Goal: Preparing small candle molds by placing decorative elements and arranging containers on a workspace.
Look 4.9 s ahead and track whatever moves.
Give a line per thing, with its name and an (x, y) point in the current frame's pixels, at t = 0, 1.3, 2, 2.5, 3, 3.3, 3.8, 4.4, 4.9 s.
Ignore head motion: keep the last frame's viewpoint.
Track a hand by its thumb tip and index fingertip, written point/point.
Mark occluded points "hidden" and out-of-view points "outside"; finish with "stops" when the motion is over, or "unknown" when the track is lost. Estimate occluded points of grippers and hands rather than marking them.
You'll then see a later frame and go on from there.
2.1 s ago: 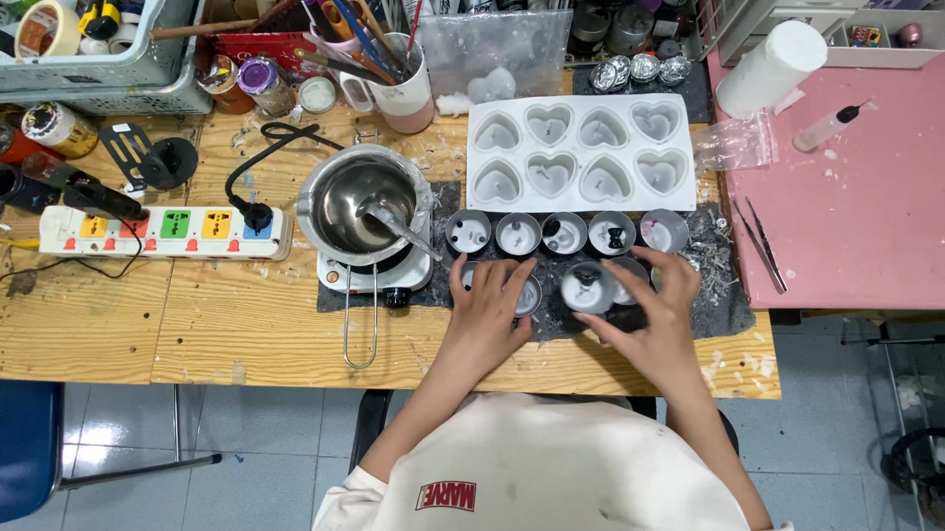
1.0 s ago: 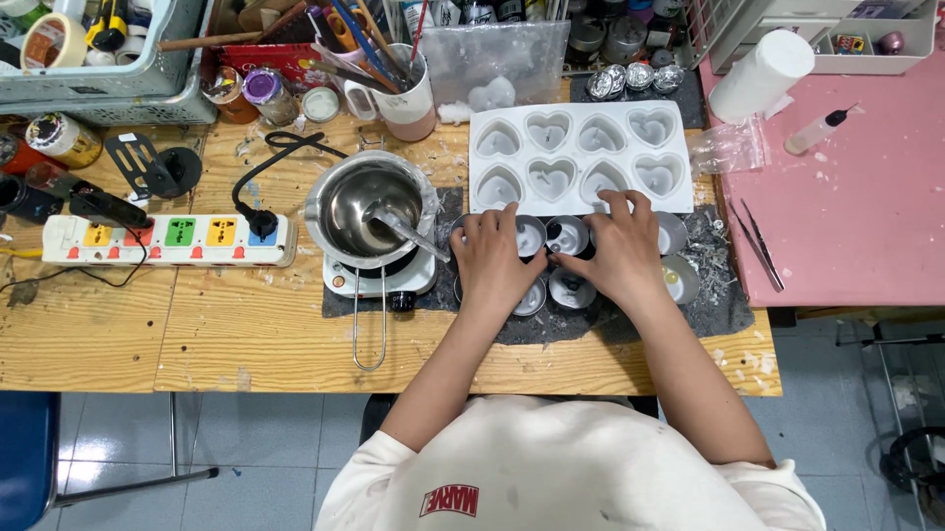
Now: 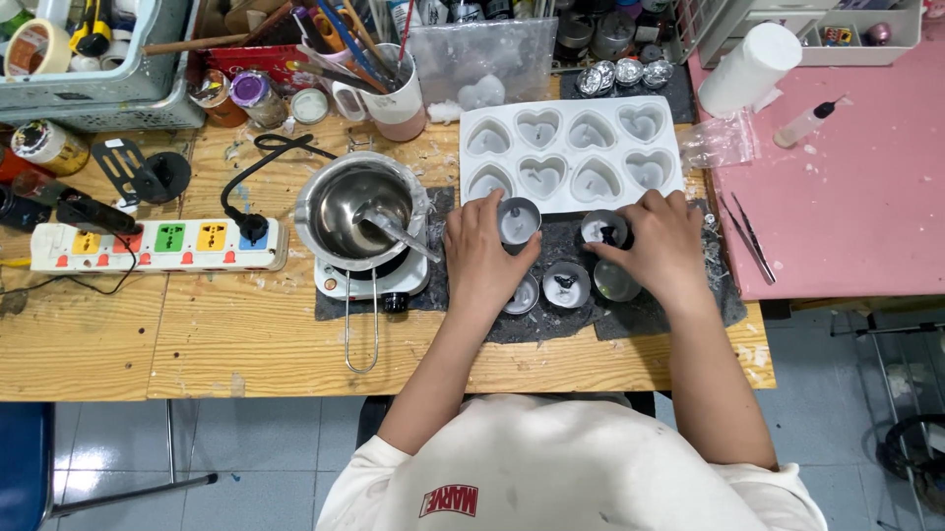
tealight tin with pale ornament: (517, 221) (602, 227) stops
tealight tin with black bow: (602, 232) hidden (558, 236) stops
left hand: (536, 240)/(498, 190) (605, 255)/(608, 194) (553, 241)/(551, 205) (524, 312)/(525, 261) (528, 309)/(522, 258) (531, 308)/(507, 258) (539, 312)/(510, 253) (613, 316)/(602, 244) (622, 309)/(627, 240)
right hand: (593, 252)/(624, 219) (568, 321)/(594, 281) (562, 312)/(585, 267) (557, 312)/(574, 263) (567, 285)/(582, 248) (556, 307)/(585, 250) (594, 313)/(627, 251) (645, 303)/(688, 260) (648, 300)/(687, 260)

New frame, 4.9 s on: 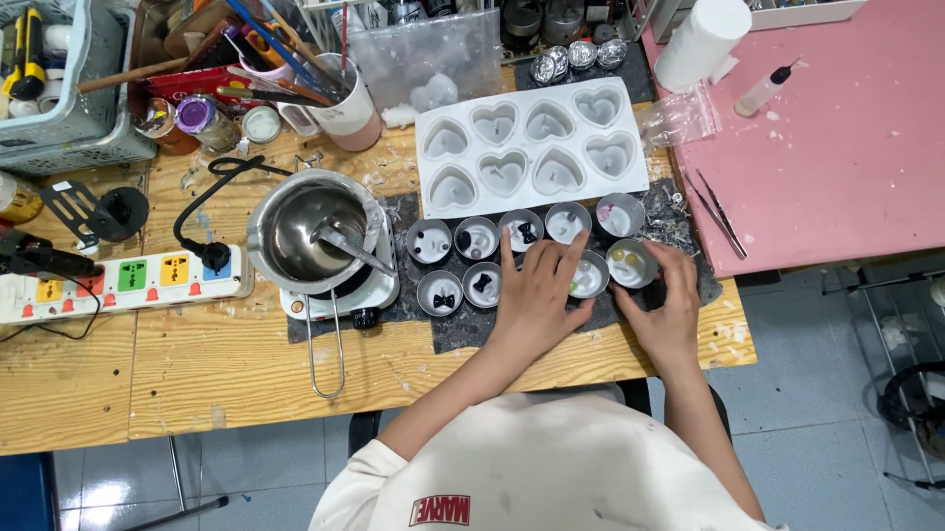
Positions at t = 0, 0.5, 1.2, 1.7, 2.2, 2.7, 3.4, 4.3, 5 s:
left hand: (588, 301)/(582, 231) (583, 304)/(578, 240) (506, 244)/(462, 210) (467, 226)/(434, 213) (476, 220)/(434, 197) (505, 245)/(474, 213) (505, 248)/(473, 213) (499, 242)/(470, 204) (500, 233)/(464, 200)
right hand: (615, 288)/(646, 244) (619, 293)/(652, 239) (599, 241)/(628, 197) (624, 176)/(645, 163) (598, 150)/(611, 127) (444, 112)/(446, 104) (446, 123)/(445, 108) (560, 128)/(568, 113) (630, 171)/(646, 169)

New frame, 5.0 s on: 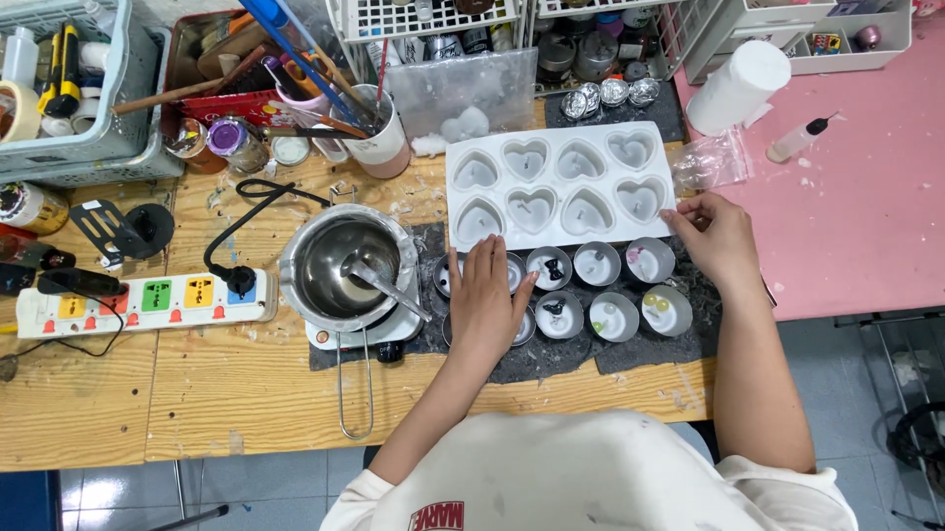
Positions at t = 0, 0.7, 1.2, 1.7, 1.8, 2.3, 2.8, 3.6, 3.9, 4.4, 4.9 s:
left hand: (534, 276)/(497, 239) (509, 325)/(497, 286) (483, 365)/(487, 341) (483, 364)/(461, 328) (492, 365)/(467, 330) (511, 364)/(542, 334) (518, 365)/(542, 332) (478, 386)/(480, 363) (480, 383)/(484, 361) (514, 381)/(520, 362) (635, 354)/(643, 331)
right hand: (666, 216)/(681, 216) (656, 253)/(662, 226) (632, 351)/(667, 305) (644, 346)/(680, 312) (638, 354)/(680, 311) (602, 357)/(610, 349) (576, 361)/(569, 351) (603, 358)/(611, 358) (699, 275)/(703, 269) (689, 246)/(700, 242) (694, 324)/(692, 311)

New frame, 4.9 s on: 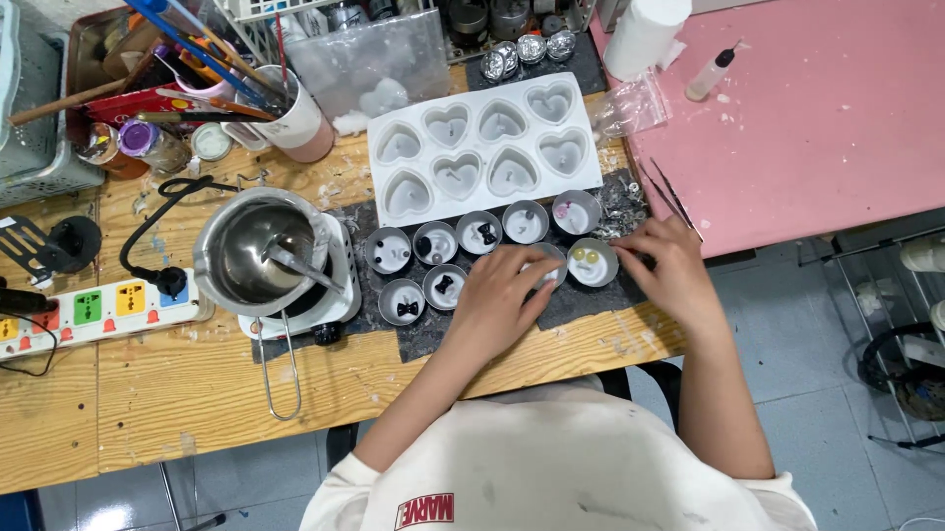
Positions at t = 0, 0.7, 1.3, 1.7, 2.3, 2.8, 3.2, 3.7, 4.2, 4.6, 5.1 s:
small wick with metal tab: hidden hidden hidden hidden hidden (623, 213) (624, 213) (634, 208) (636, 212) (647, 213) (662, 226)
left hand: (553, 288)/(558, 264) (579, 245)/(584, 215) (575, 244)/(582, 215) (574, 244)/(581, 213) (574, 244)/(581, 212) (575, 243)/(582, 212) (599, 238)/(601, 201) (612, 216)/(606, 221) (610, 217)/(599, 226) (608, 208)/(603, 220) (637, 244)/(635, 235)
right hand: (619, 255)/(616, 243) (608, 241)/(602, 227) (610, 226)/(615, 220) (618, 225)/(624, 217) (629, 220)/(637, 212) (631, 216)/(642, 209) (630, 217)/(639, 214) (637, 214)/(648, 212) (640, 213)/(654, 210) (661, 206)/(670, 205) (686, 213)/(694, 217)

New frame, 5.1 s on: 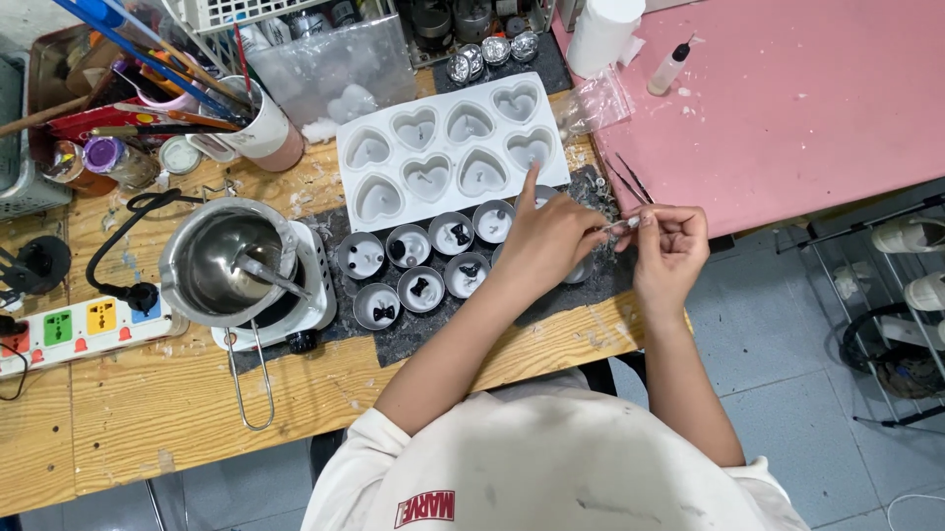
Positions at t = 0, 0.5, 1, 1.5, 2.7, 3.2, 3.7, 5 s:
small wick with metal tab: hidden hidden hidden hidden (612, 222) (601, 231) (609, 252) (601, 250)
left hand: (602, 243)/(600, 234) (552, 236)/(546, 225) (541, 242)/(538, 228) (577, 230)/(571, 219) (599, 234)/(603, 218) (597, 249)/(593, 228) (598, 259)/(598, 269) (604, 253)/(594, 255)
right hand: (649, 210)/(657, 214) (627, 227)/(626, 212) (586, 259)/(585, 247) (606, 236)/(607, 223) (619, 231)/(629, 200) (615, 239)/(615, 226) (624, 244)/(622, 239) (604, 267)/(613, 247)

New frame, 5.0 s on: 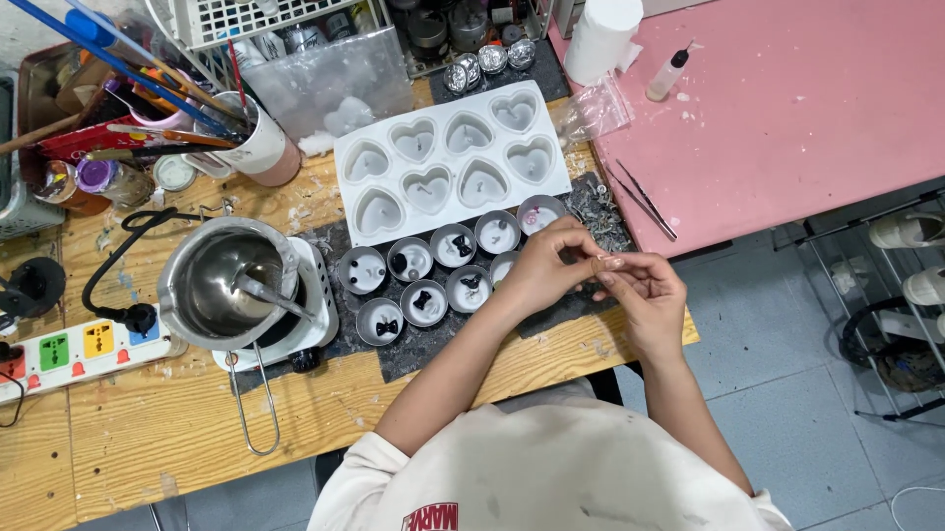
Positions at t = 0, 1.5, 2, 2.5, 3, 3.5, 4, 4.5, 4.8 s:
left hand: (607, 263)/(597, 265) (599, 245)/(595, 232) (583, 235)/(583, 223) (581, 239)/(583, 225) (583, 237)/(585, 223) (601, 250)/(604, 238) (606, 257)/(605, 231) (599, 250)/(606, 241) (599, 250)/(607, 243)
right hand: (608, 277)/(615, 256) (614, 272)/(620, 263) (614, 237)/(619, 225) (605, 243)/(613, 234) (605, 243)/(611, 236) (621, 256)/(640, 234) (619, 255)/(631, 241) (613, 255)/(619, 243) (615, 257)/(619, 243)

